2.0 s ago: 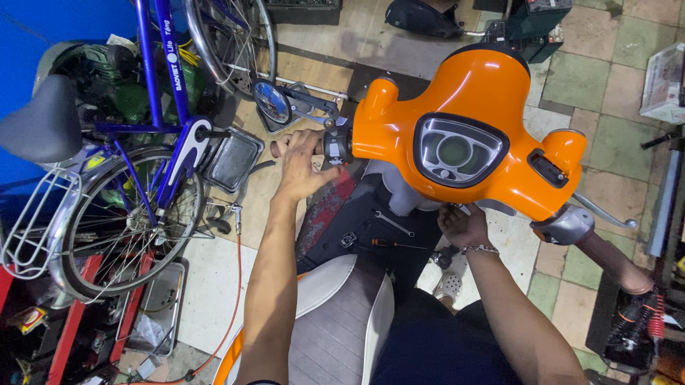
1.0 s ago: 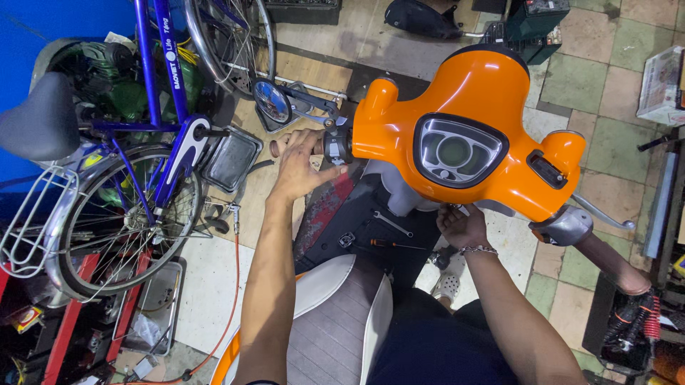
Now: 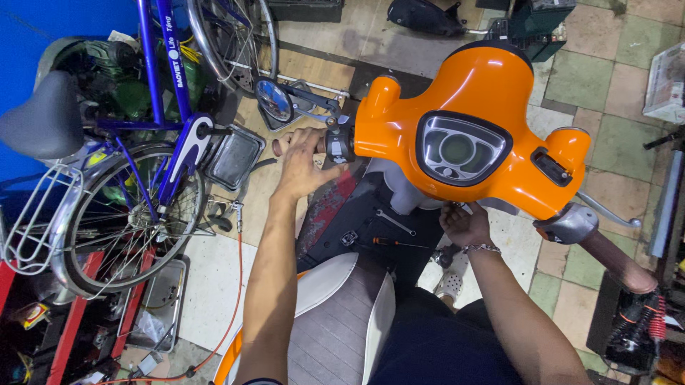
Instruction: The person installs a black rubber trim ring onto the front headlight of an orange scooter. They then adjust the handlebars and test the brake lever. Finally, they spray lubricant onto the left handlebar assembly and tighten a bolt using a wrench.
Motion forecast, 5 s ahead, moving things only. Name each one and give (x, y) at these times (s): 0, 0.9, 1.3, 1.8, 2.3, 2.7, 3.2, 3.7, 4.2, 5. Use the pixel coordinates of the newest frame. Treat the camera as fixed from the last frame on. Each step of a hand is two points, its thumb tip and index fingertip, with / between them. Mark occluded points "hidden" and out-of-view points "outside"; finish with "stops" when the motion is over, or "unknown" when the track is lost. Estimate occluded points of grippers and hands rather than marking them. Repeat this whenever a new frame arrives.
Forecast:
left hand: (342, 172)/(327, 133) (345, 173)/(328, 131) (340, 175)/(327, 131) (344, 167)/(311, 131) (399, 276)/(401, 269) (480, 264)/(481, 258) outside outside outside (614, 18)/(595, 16)
right hand: (468, 196)/(453, 200) (468, 197)/(453, 202) (466, 198)/(453, 203) (463, 206)/(447, 212) (448, 238)/(438, 238) (548, 269)/(545, 261) outside outside outside outside

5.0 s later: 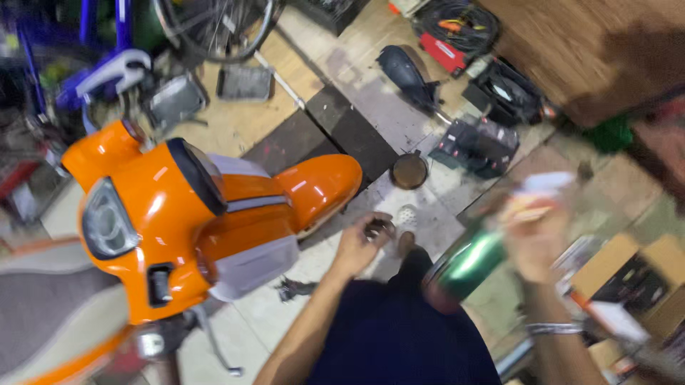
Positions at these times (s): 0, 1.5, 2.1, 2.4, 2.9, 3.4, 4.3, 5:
green and red aerosol spray can: (487, 252) outside outside outside outside outside outside outside
left hand: (390, 234)/(389, 222) (26, 171)/(34, 180) (54, 168)/(74, 172) (65, 203)/(80, 175) (79, 215)/(88, 188) (81, 219)/(89, 194) (87, 218)/(96, 193) (90, 221)/(104, 195)
right hand: (573, 194)/(600, 179) outside outside outside (3, 241)/(19, 267) (31, 243)/(57, 259) (37, 243)/(64, 257) (32, 254)/(57, 270)

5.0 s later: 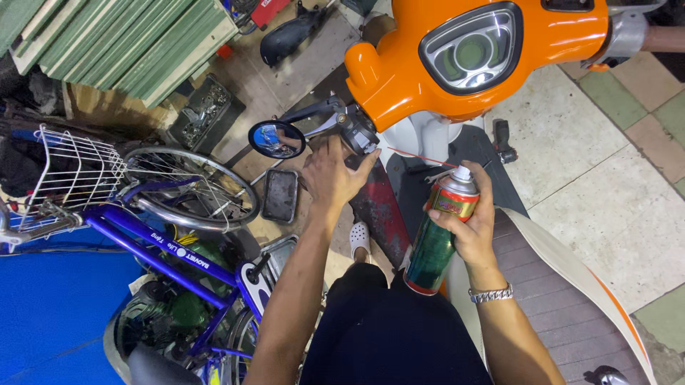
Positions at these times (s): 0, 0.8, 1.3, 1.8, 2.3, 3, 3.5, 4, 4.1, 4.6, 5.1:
right hand: (434, 214)/(464, 163) (435, 223)/(463, 174) stops

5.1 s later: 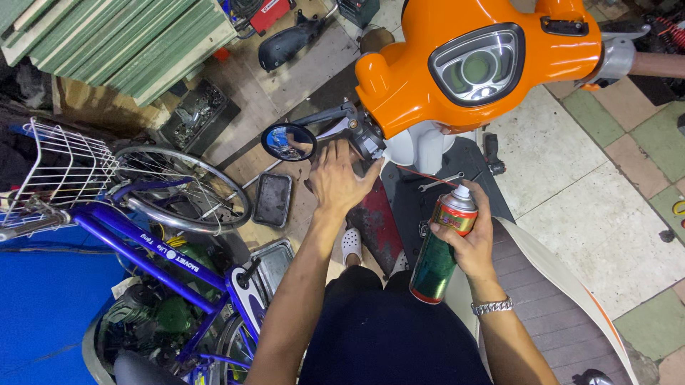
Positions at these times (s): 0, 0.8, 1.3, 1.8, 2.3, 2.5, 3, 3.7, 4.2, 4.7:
green and red aerosol spray can: (443, 245) (442, 246) (442, 246) (441, 244) (441, 245) (442, 245) (441, 247) (442, 247) (438, 259) (420, 261)
right hand: (434, 227)/(463, 181) (433, 229)/(463, 184) (432, 229)/(463, 183) (432, 228)/(462, 183) (432, 228)/(461, 183) (432, 228)/(461, 183) (431, 229)/(460, 185) (432, 231)/(463, 186) (424, 246)/(458, 204) (405, 249)/(445, 220)

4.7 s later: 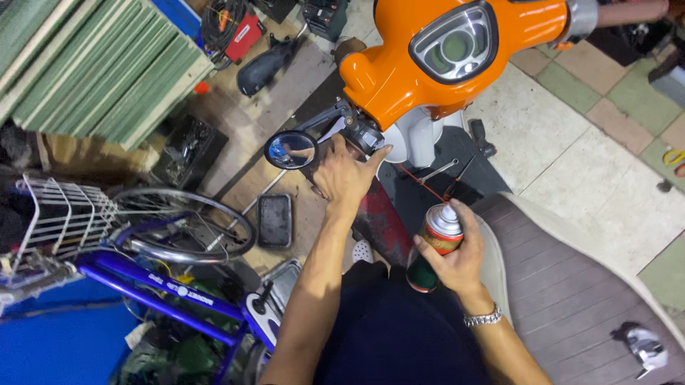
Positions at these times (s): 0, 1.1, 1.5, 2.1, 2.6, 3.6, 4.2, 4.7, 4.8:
green and red aerosol spray can: (435, 247) (410, 255) (416, 264) (409, 269) (411, 272) (449, 195) (451, 191) (446, 191) (444, 188)
left hand: (391, 149)/(338, 138) (405, 154)/(363, 149) (408, 164)/(362, 166) (416, 168)/(360, 164) (413, 171)/(362, 168) (402, 160)/(361, 142) (399, 172)/(365, 147) (419, 171)/(365, 140) (416, 168)/(364, 139)
right hand: (418, 238)/(452, 203) (385, 243)/(430, 225) (385, 245)/(431, 232) (389, 248)/(433, 222) (388, 248)/(433, 224) (434, 201)/(457, 187) (437, 199)/(458, 185) (437, 200)/(453, 185) (435, 198)/(452, 183)

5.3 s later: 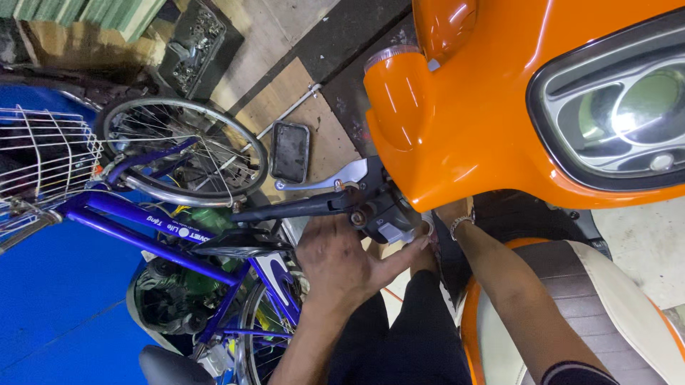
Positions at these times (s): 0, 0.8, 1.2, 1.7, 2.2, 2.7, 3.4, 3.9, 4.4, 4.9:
green and red aerosol spray can: (450, 206) (430, 214) stops
left hand: (425, 242)/(358, 195) (421, 231)/(362, 199) (384, 238)/(359, 205) (364, 303)/(371, 256) (352, 300)/(363, 251) (352, 298)/(357, 245) (354, 298)/(359, 239) (355, 293)/(362, 237) (354, 294)/(362, 247) (354, 298)/(362, 247)
right hand: (427, 190)/(433, 179) (439, 208)/(470, 184) (435, 222)/(412, 205) (435, 275)/(368, 241) (423, 266)/(361, 243) (415, 265)/(360, 241) (415, 267)/(359, 243) (421, 272)/(363, 241) (417, 259)/(359, 239) (426, 266)/(355, 243)

